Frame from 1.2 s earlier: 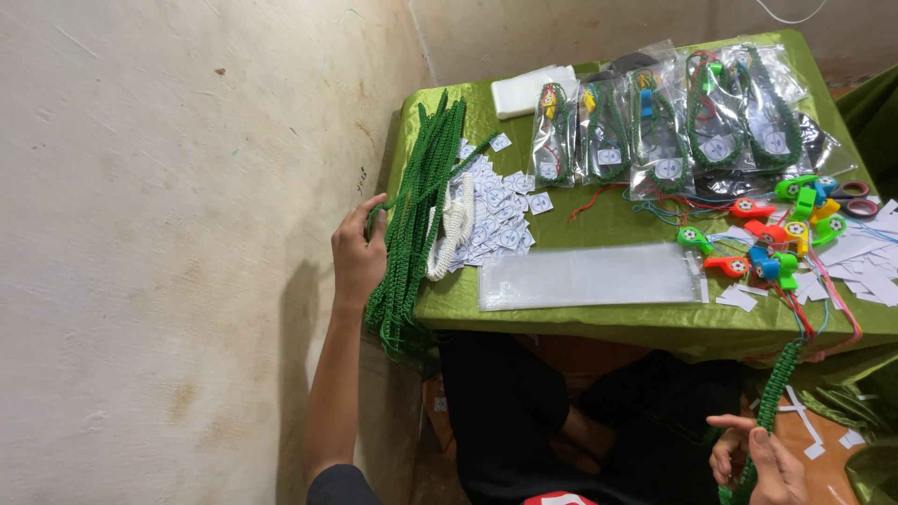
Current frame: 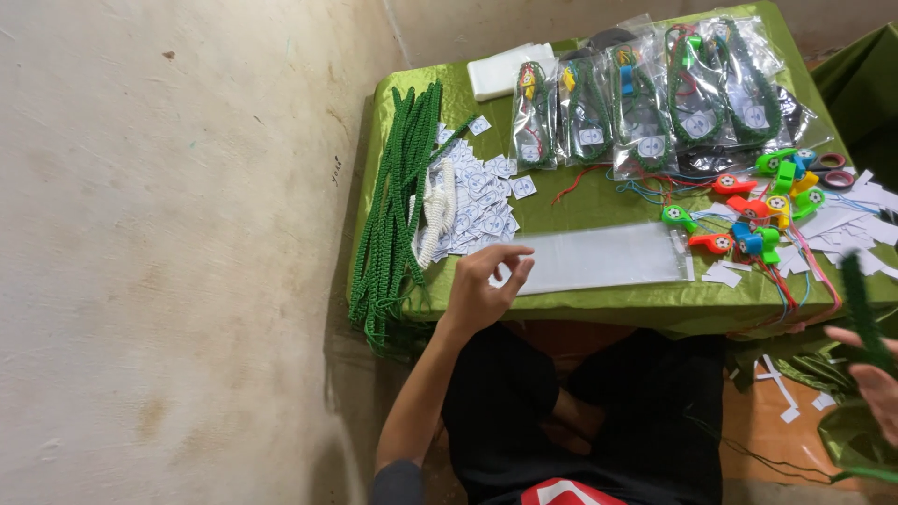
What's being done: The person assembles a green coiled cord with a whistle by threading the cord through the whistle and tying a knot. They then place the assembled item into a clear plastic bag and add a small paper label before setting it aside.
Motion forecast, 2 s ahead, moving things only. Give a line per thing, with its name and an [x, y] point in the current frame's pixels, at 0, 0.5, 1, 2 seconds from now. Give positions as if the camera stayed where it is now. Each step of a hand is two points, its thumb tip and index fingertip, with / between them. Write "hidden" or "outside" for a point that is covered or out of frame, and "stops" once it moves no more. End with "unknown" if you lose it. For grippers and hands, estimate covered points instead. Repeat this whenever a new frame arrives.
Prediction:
green coiled cord: [870, 337] [621, 234] [595, 249] [583, 230]
left hand: [533, 259]/[533, 246] [554, 230]/[555, 225] [529, 232]/[536, 232] [530, 230]/[537, 228]
right hand: [849, 370]/[825, 329] [619, 244]/[606, 224] [579, 253]/[580, 227] [570, 236]/[562, 222]

